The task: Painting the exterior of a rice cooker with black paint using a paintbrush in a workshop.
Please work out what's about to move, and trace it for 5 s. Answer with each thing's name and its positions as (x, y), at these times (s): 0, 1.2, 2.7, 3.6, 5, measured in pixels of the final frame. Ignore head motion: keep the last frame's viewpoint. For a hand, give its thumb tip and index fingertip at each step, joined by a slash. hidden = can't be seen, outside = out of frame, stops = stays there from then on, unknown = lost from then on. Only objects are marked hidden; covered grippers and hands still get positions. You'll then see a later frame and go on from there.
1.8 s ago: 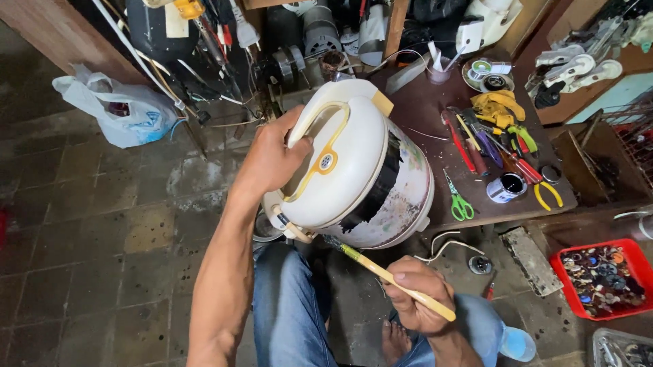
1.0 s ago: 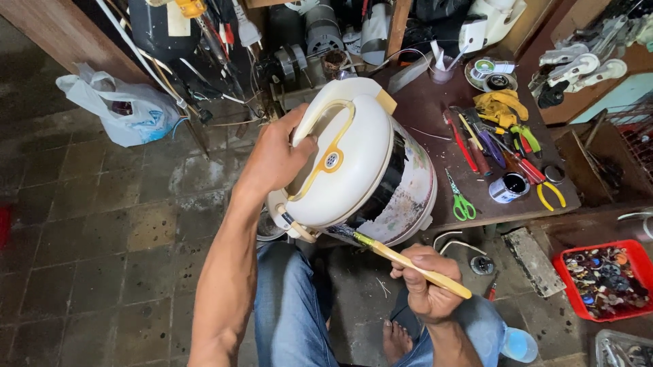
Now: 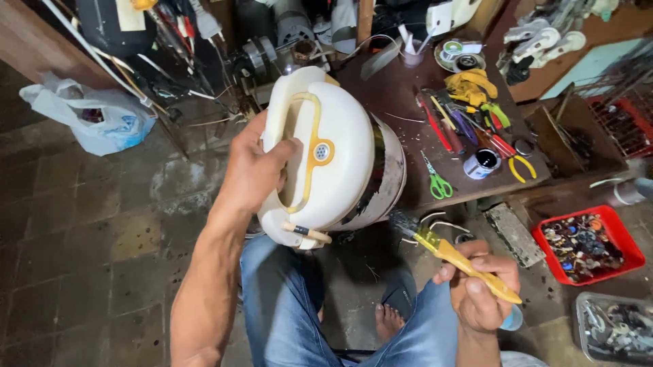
white floral rice cooker: (333, 158) (316, 146) stops
wooden-handled paintbrush: (456, 258) (388, 186) (385, 168) (390, 155) (400, 189)
left hand: (292, 141)/(294, 110) (260, 113)/(259, 108) stops
right hand: (472, 281)/(475, 267) (397, 191)/(398, 178) (397, 169)/(399, 158) (404, 155)/(404, 142) (413, 193)/(415, 181)

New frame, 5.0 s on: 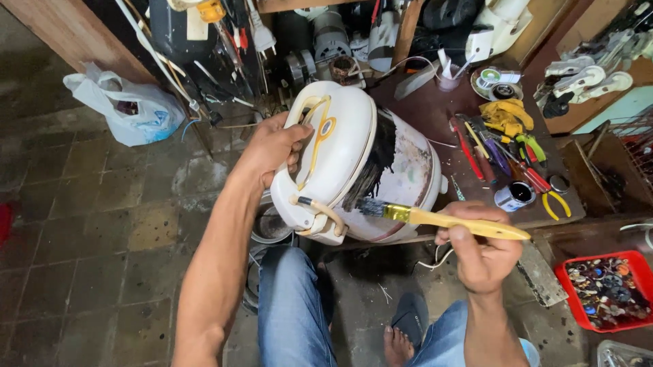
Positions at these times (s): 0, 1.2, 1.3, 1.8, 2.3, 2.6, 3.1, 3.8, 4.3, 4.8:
wooden-handled paintbrush: (442, 220) (429, 209) (432, 209) (452, 202) (425, 231) (411, 225) (404, 214) (394, 216) (388, 219) (385, 220)
left hand: (309, 129)/(306, 121) (315, 126)/(311, 119) (315, 127)/(311, 119) (315, 127)/(311, 118) (315, 126)/(313, 121) (310, 121)/(309, 120) (308, 118)/(305, 121) stops
right hand: (456, 226)/(459, 213) (442, 213)/(446, 203) (444, 212)/(448, 202) (469, 209)/(473, 196) (441, 242)/(447, 231) (425, 234)/(431, 225) (416, 222)/(423, 212) (403, 223)/(410, 215) (397, 226)/(402, 218) (392, 227)/(398, 218)

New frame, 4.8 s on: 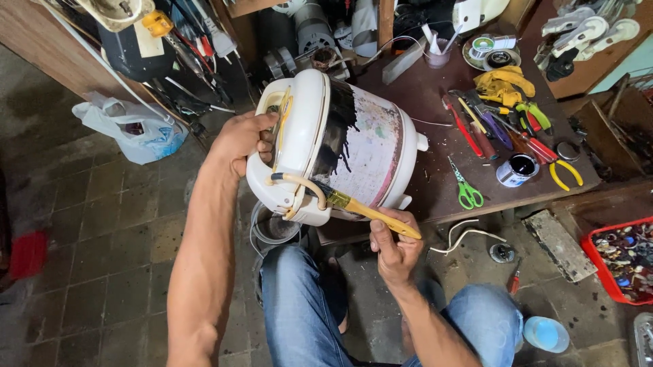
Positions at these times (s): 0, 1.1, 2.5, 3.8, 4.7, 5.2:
wooden-handled paintbrush: (367, 212) (375, 202) (373, 212) (385, 214) (391, 215) (397, 220)
right hand: (375, 218)/(380, 208) (388, 211)/(393, 201) (380, 220)/(387, 208) (395, 223)/(404, 213) (400, 224)/(411, 214) (409, 231)/(420, 222)

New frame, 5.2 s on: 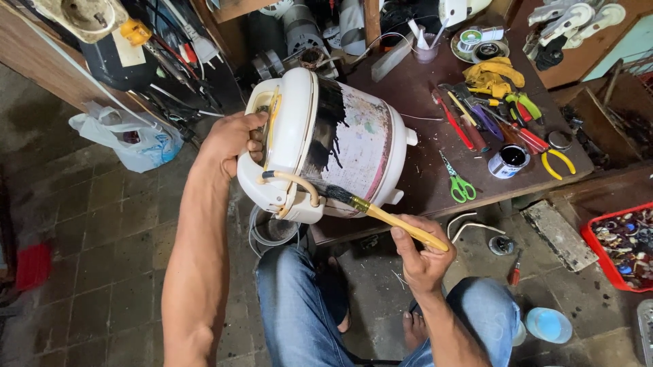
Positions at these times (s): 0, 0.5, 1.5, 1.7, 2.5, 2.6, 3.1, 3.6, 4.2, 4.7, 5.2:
white floral rice cooker: (324, 145) (324, 145) (326, 151) (326, 150) (330, 151) (330, 152) (330, 154) (328, 154) (327, 155) (324, 163) (321, 167)
wooden-handled paintbrush: (386, 216) (392, 222) (421, 157) (444, 147) (425, 144) (446, 124) (392, 210) (436, 129) (386, 237) (430, 177) (469, 132)
left hand: (266, 117)/(263, 119) (266, 117)/(264, 119) (277, 115)/(275, 114) (280, 114)/(276, 117) (285, 115)/(285, 110) (285, 115)/(285, 109) (286, 116)/(284, 109) (283, 119)/(284, 109) (285, 121)/(289, 105) (289, 129)/(294, 104) (286, 128)/(299, 101)
right hand: (398, 226)/(408, 217) (403, 230)/(414, 219) (423, 160)/(426, 150) (450, 150)/(453, 139) (430, 145)/(430, 132) (449, 126)/(450, 114) (392, 213)/(391, 200) (438, 125)/(441, 113) (385, 243)/(383, 230) (435, 177)/(433, 166) (482, 127)/(478, 123)

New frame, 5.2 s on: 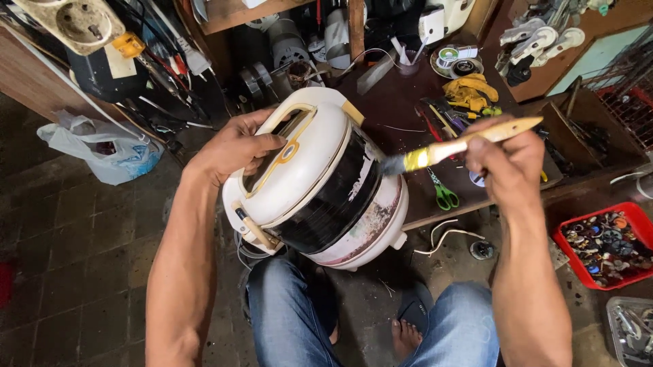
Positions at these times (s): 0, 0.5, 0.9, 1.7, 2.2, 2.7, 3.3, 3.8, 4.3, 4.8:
wooden-handled paintbrush: (459, 145) (425, 138) (419, 161) (443, 182) (347, 260) (354, 240) (442, 149) (540, 165) (445, 193) (435, 161)
left hand: (282, 141)/(294, 114) (282, 148)/(290, 116) (285, 146)/(294, 115) (286, 135)/(298, 116) (291, 129)/(304, 115) (292, 131)/(303, 112) (291, 137)/(304, 117) (294, 136)/(299, 125) (293, 131)/(282, 133) (245, 148)/(255, 166)
right hand: (471, 140)/(467, 137) (434, 136)/(427, 127) (424, 156)/(419, 144) (451, 183)/(462, 172) (346, 267)/(353, 253) (352, 243)/(359, 231) (445, 144)/(446, 138) (560, 176)/(564, 158) (453, 209)/(459, 198) (455, 183)/(453, 165)

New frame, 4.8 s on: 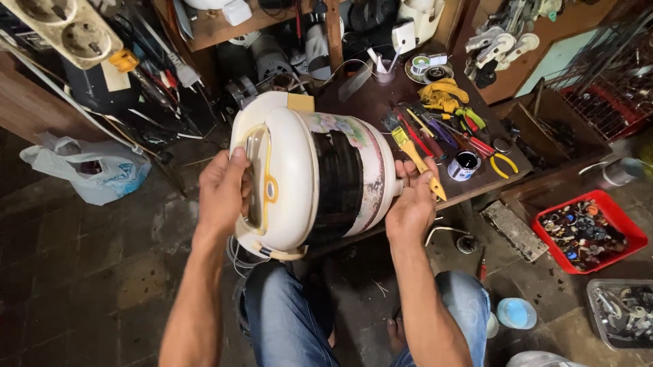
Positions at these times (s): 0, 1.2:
white floral rice cooker: (311, 175) (328, 175)
wooden-handled paintbrush: (414, 156) (521, 160)
left hand: (238, 151)/(247, 168) (265, 164)/(266, 182)
right hand: (433, 174)/(430, 158) (531, 166)/(532, 162)

